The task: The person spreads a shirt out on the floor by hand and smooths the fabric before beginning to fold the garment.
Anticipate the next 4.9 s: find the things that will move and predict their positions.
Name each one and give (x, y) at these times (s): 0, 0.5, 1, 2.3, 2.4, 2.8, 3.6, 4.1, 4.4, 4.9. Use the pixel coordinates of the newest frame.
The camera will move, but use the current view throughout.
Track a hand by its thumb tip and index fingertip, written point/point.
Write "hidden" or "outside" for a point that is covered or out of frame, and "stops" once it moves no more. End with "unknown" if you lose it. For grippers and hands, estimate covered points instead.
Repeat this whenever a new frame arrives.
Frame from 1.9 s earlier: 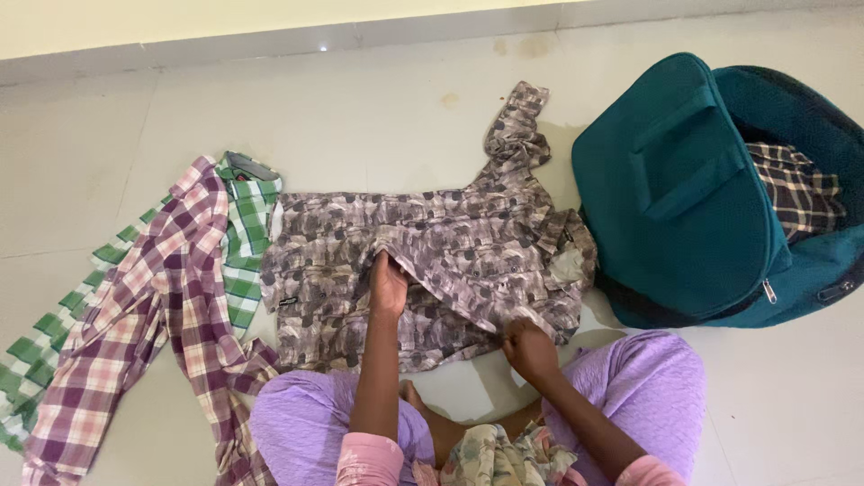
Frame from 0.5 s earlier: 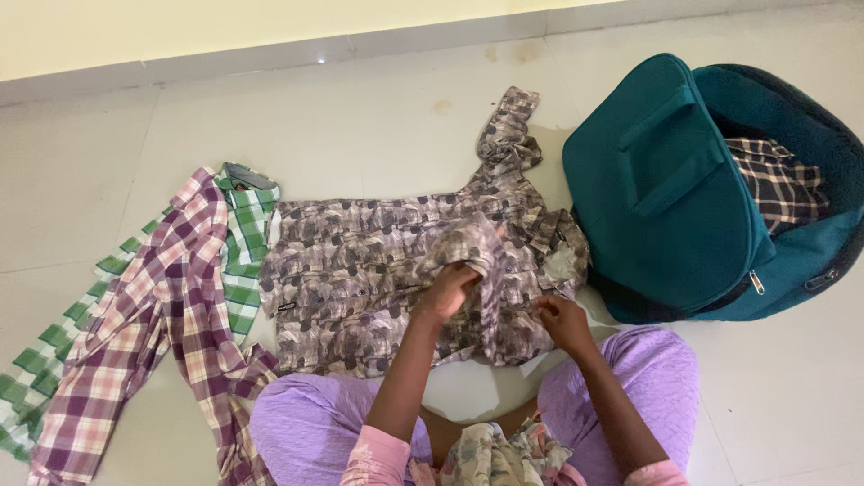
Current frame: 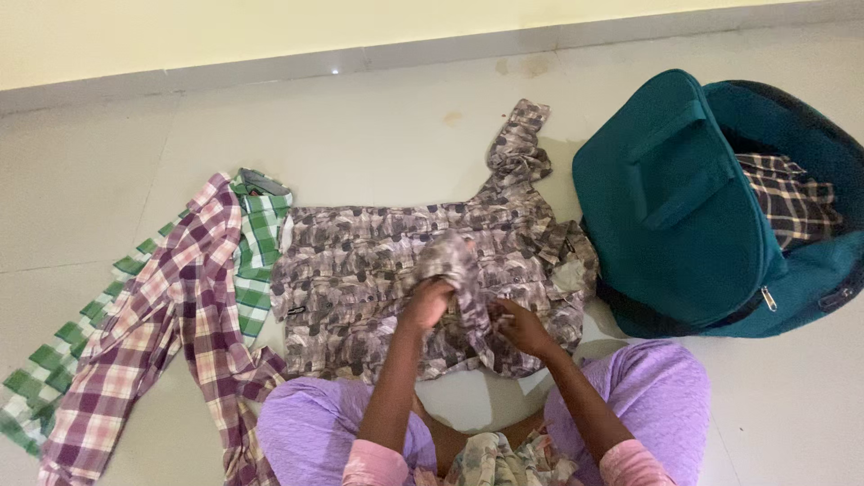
left hand: (453, 282)/(462, 269) (359, 310)/(361, 304) (319, 295)/(329, 307) (302, 329)/(294, 334) (301, 329)/(293, 334) (300, 327)/(288, 333) (301, 324)/(281, 335) (311, 315)/(284, 321) (312, 315)/(285, 325) (308, 321)/(289, 333)
right hand: (501, 324)/(492, 296) (507, 319)/(502, 312) (550, 314)/(544, 308) (530, 329)/(534, 326) (532, 326)/(533, 325) (536, 316)/(529, 313) (543, 399)/(525, 391) (554, 377)/(551, 376) (554, 355)/(568, 349) (551, 349)/(557, 356)

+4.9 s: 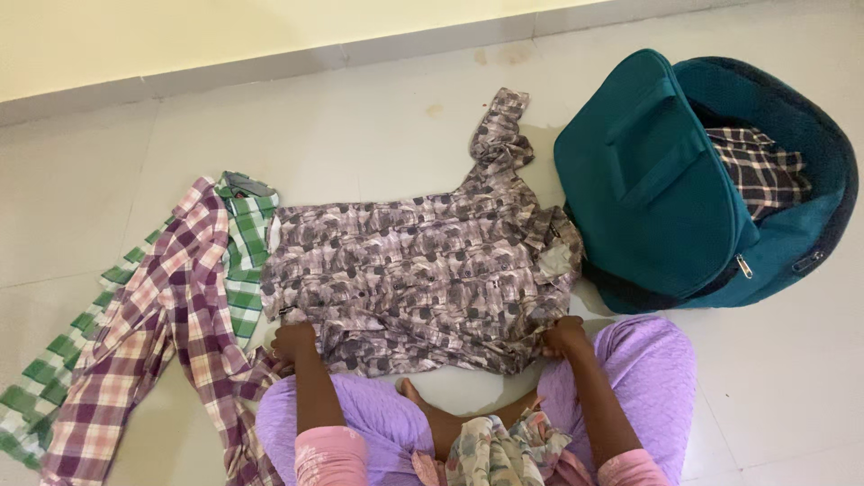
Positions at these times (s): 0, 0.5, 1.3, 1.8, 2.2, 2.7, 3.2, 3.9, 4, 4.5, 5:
left hand: (301, 319)/(282, 332) (295, 319)/(287, 332) (292, 320)/(282, 332) (287, 324)/(275, 336) (284, 328)/(271, 341) (280, 326)/(272, 334) (285, 318)/(291, 314) (281, 335)/(279, 315) (283, 335)/(280, 316) (256, 317)/(254, 337) (241, 291)/(235, 325)
right hand: (540, 334)/(546, 340) (543, 327)/(539, 326) (543, 325)/(541, 329) (544, 318)/(541, 324) (553, 319)/(556, 323) (564, 310)/(570, 300) (554, 306)/(554, 290) (556, 311)/(560, 302) (555, 308)/(560, 299) (554, 306)/(549, 301) (556, 300)/(565, 308)

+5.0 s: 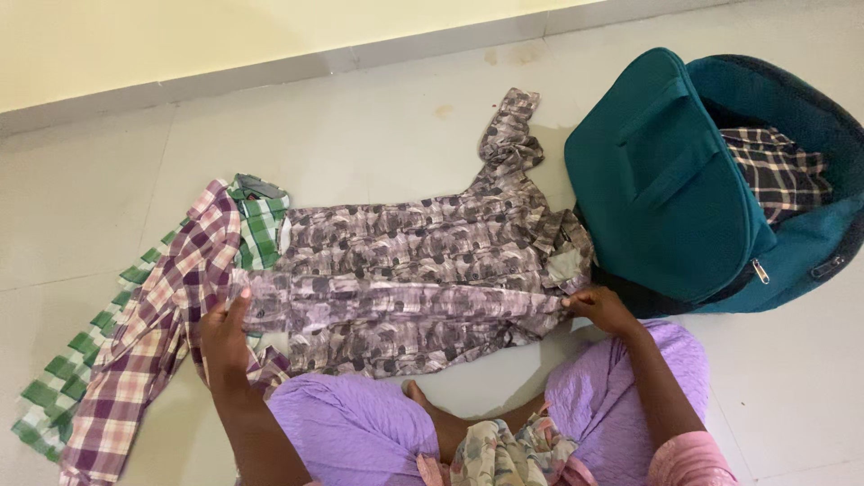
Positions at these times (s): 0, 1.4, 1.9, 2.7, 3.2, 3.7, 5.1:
left hand: (245, 294)/(240, 327) (303, 268)/(292, 265) (307, 283)/(302, 282) (258, 299)/(262, 299) (251, 333)/(250, 343) (243, 346)/(242, 350) (287, 317)/(269, 304)
right hand: (564, 303)/(573, 311) (552, 296)/(555, 289) (515, 336)/(510, 331) (534, 371)/(530, 365) (526, 369)/(526, 366) (547, 328)/(550, 302) (528, 314)/(527, 297)

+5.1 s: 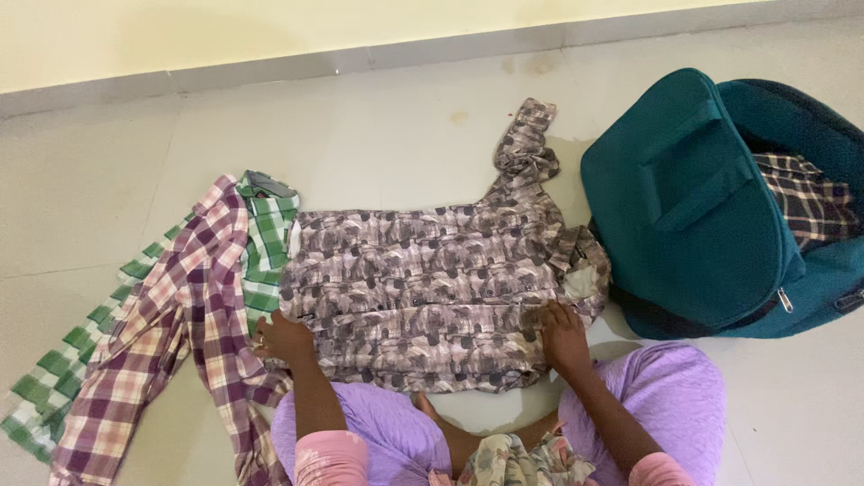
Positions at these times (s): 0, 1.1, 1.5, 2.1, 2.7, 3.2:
left hand: (295, 324)/(277, 311) (328, 305)/(300, 294) (340, 312)/(301, 299) (339, 316)/(305, 298) (344, 317)/(312, 293) (343, 314)/(312, 290)
right hand: (545, 330)/(545, 313) (512, 331)/(524, 299) (511, 338)/(520, 305) (528, 296)/(527, 292) (543, 240)/(544, 238) (546, 202)/(551, 195)

